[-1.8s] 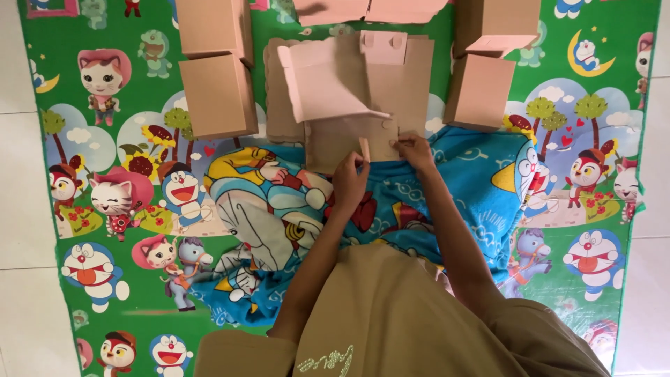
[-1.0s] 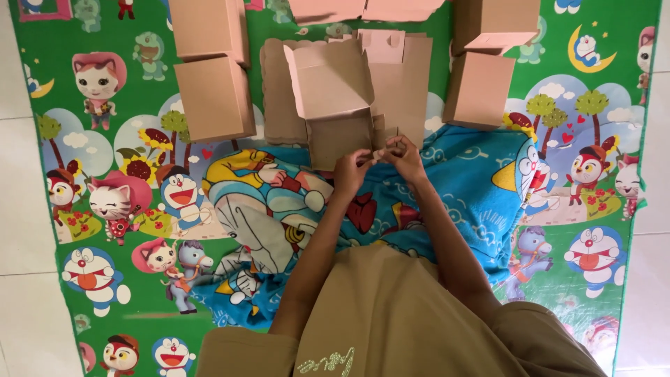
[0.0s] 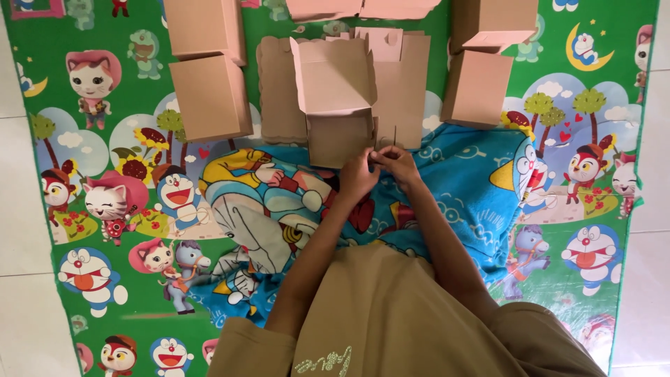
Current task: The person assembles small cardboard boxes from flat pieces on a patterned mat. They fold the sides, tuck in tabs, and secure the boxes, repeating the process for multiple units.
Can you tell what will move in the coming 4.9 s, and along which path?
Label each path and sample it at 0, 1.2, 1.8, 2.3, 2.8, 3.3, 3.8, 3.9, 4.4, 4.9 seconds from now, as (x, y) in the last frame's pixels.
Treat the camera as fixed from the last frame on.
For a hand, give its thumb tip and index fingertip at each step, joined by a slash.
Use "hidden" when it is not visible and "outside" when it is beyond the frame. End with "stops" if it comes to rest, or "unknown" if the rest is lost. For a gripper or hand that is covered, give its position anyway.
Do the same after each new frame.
small cardboard box with scalloped lid: (338, 108) (336, 109) (337, 114) (341, 112) (342, 109) (344, 109) (351, 100) (356, 98) (336, 104) (336, 128)
left hand: (376, 167)/(371, 151) (369, 124)/(368, 122) (373, 129)/(367, 125) (376, 127)/(372, 121) (373, 128)/(369, 120) (381, 133)/(377, 122) (374, 131)/(376, 126) (376, 131)/(377, 126) (396, 93)/(381, 86) (372, 128)/(370, 121)
right hand: (373, 155)/(379, 152) (380, 128)/(383, 127) (372, 127)/(375, 132) (377, 126)/(377, 134) (379, 128)/(380, 129) (379, 127)/(383, 124) (402, 78)/(402, 85) (395, 75)/(401, 78) (393, 105)/(392, 105) (378, 121)/(381, 118)

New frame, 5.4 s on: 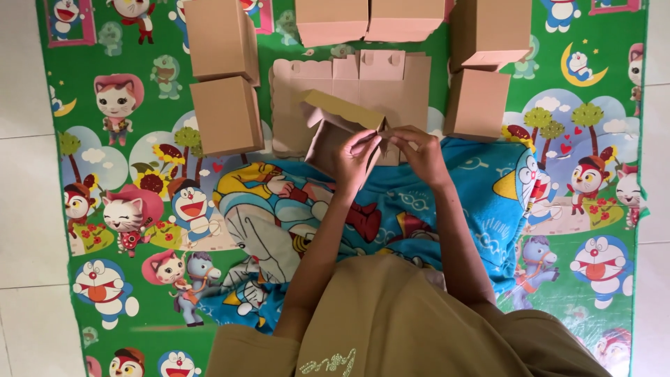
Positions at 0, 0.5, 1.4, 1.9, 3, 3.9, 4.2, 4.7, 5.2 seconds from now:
small cardboard box with scalloped lid: (340, 138) (352, 130) (402, 136) (383, 120) (378, 119) (378, 117) (378, 118) (376, 124) (388, 126)
left hand: (381, 140)/(375, 134) (397, 140)/(383, 136) (351, 136)/(333, 105) (360, 166)/(353, 155) (351, 173)/(349, 171) (359, 176)/(359, 172) (360, 173)/(361, 170) (365, 179)/(364, 176) (365, 177)/(361, 178)
right hand: (390, 139)/(388, 135) (384, 137)/(388, 133) (399, 115)/(399, 89) (377, 160)/(386, 168) (372, 171)/(373, 172) (360, 178)/(365, 176) (361, 176)/(363, 172) (362, 180)/(369, 179) (359, 180)/(369, 174)

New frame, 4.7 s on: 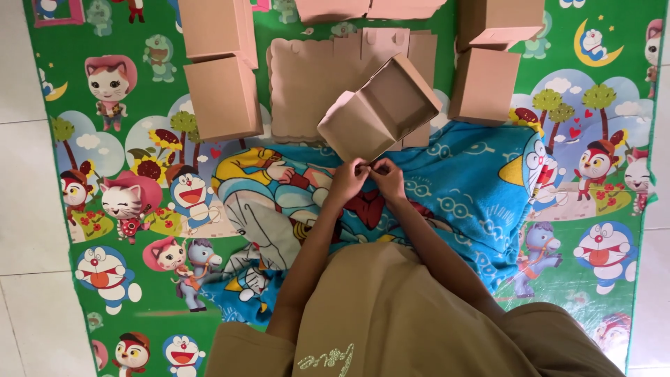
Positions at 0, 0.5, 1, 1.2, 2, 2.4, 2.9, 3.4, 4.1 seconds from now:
small cardboard box with scalloped lid: (380, 110) (393, 113) (373, 102) (375, 103) (375, 91) (364, 90) (360, 105) stops
left hand: (369, 168)/(367, 165) (368, 166)/(364, 167) (347, 149)/(350, 144) (345, 151)/(348, 143) (358, 102)/(323, 72) (343, 111)/(308, 105) (337, 104)/(308, 64) (322, 110)/(328, 76) (345, 136)/(321, 114)
right hand: (365, 169)/(373, 167) (362, 168)/(373, 162) (464, 116)/(493, 90) (461, 115)/(482, 92) (393, 143)/(410, 123) (406, 113)/(419, 90) (380, 144)/(394, 128) (401, 78)/(399, 66) (413, 91)/(409, 84)

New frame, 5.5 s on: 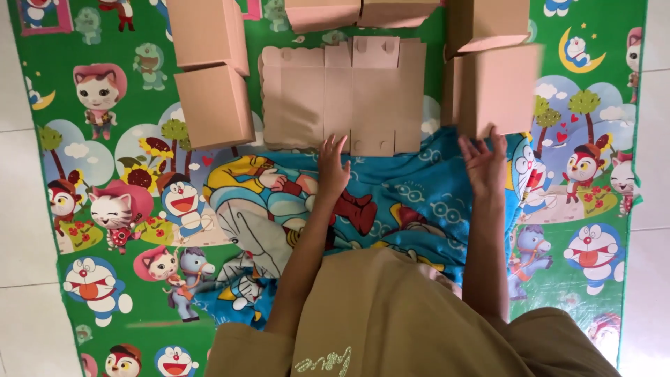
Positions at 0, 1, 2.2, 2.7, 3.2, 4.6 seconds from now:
small cardboard box with scalloped lid: (500, 91) (489, 81) stops
flat die-cut cardboard sheet: (343, 98) (343, 98) (338, 92) (334, 92) (315, 110) (330, 90)
left hand: (351, 162)/(347, 135) (361, 157)/(359, 138) (360, 149)/(357, 137) (362, 134)/(357, 116) (357, 130)/(352, 140) (377, 169)/(377, 140)
right hand: (492, 128)/(492, 126) (459, 127)/(457, 128) (406, 149)/(412, 137) (406, 150)/(412, 137) (428, 139)/(433, 136) (381, 101)/(382, 75)

